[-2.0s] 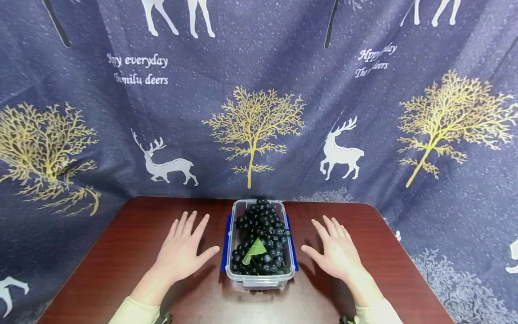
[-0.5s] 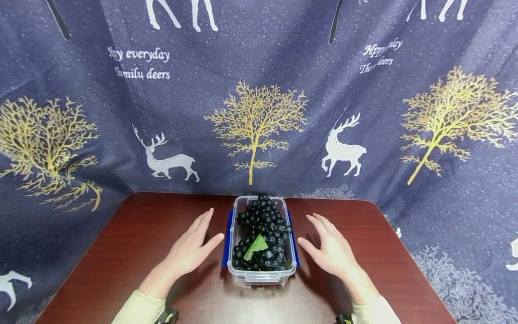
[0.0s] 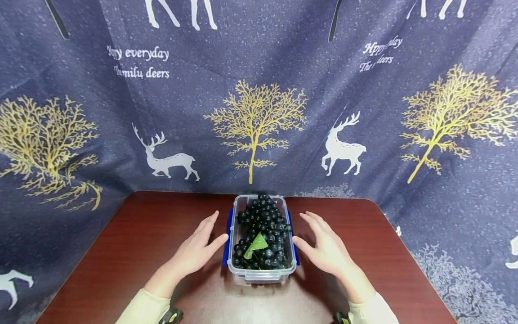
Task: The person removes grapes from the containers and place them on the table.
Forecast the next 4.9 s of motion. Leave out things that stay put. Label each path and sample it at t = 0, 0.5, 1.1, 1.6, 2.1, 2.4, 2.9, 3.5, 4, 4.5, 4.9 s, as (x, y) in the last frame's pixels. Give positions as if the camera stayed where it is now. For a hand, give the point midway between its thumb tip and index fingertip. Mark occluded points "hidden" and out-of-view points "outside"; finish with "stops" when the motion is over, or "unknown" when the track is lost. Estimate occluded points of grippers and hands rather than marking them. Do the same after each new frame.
left hand: (220, 224) (225, 224) (227, 223) (228, 223) (229, 222) (230, 222) (231, 222) (232, 223) stops

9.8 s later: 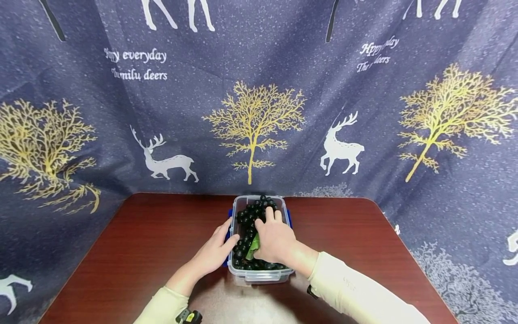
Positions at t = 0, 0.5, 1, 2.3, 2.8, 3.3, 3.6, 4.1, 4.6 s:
right hand: (255, 240) (255, 239) (255, 239) (258, 238) (261, 239) (261, 238) (262, 237) stops

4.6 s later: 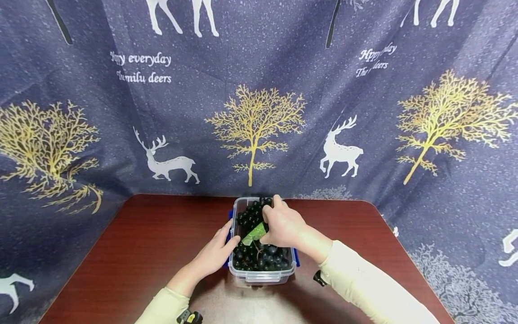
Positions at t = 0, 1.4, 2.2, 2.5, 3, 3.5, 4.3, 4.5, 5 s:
dark grape bunch with green leaf: (270, 231) (272, 227) (272, 224) (272, 224) (274, 221) (275, 220) (278, 218) (279, 217) (284, 215)
right hand: (264, 234) (266, 226) (266, 223) (267, 222) (269, 219) (271, 217) (275, 214) (277, 213) (282, 210)

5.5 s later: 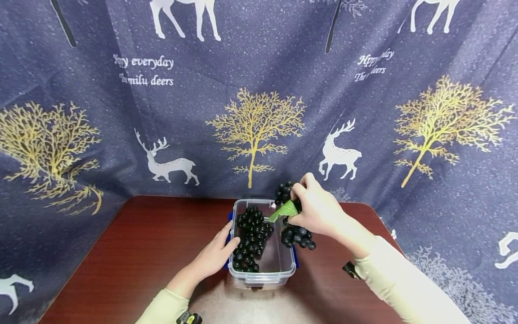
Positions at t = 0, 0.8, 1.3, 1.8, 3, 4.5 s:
dark grape bunch with green leaf: (294, 215) (309, 215) (314, 214) (321, 213) (332, 212) (346, 211)
right hand: (292, 211) (307, 212) (314, 210) (322, 209) (334, 209) (349, 208)

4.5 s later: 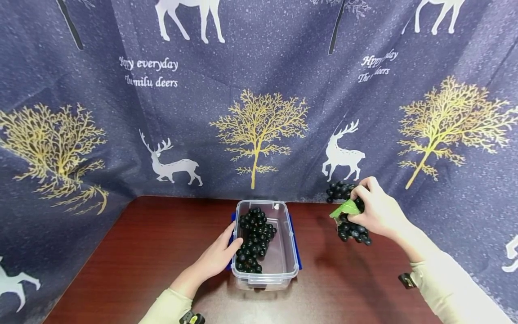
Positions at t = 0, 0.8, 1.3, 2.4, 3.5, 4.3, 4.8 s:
dark grape bunch with green leaf: (350, 212) (356, 215) (359, 216) (368, 216) (375, 222) stops
right hand: (352, 209) (358, 212) (361, 213) (370, 212) (377, 218) (374, 218) (372, 215)

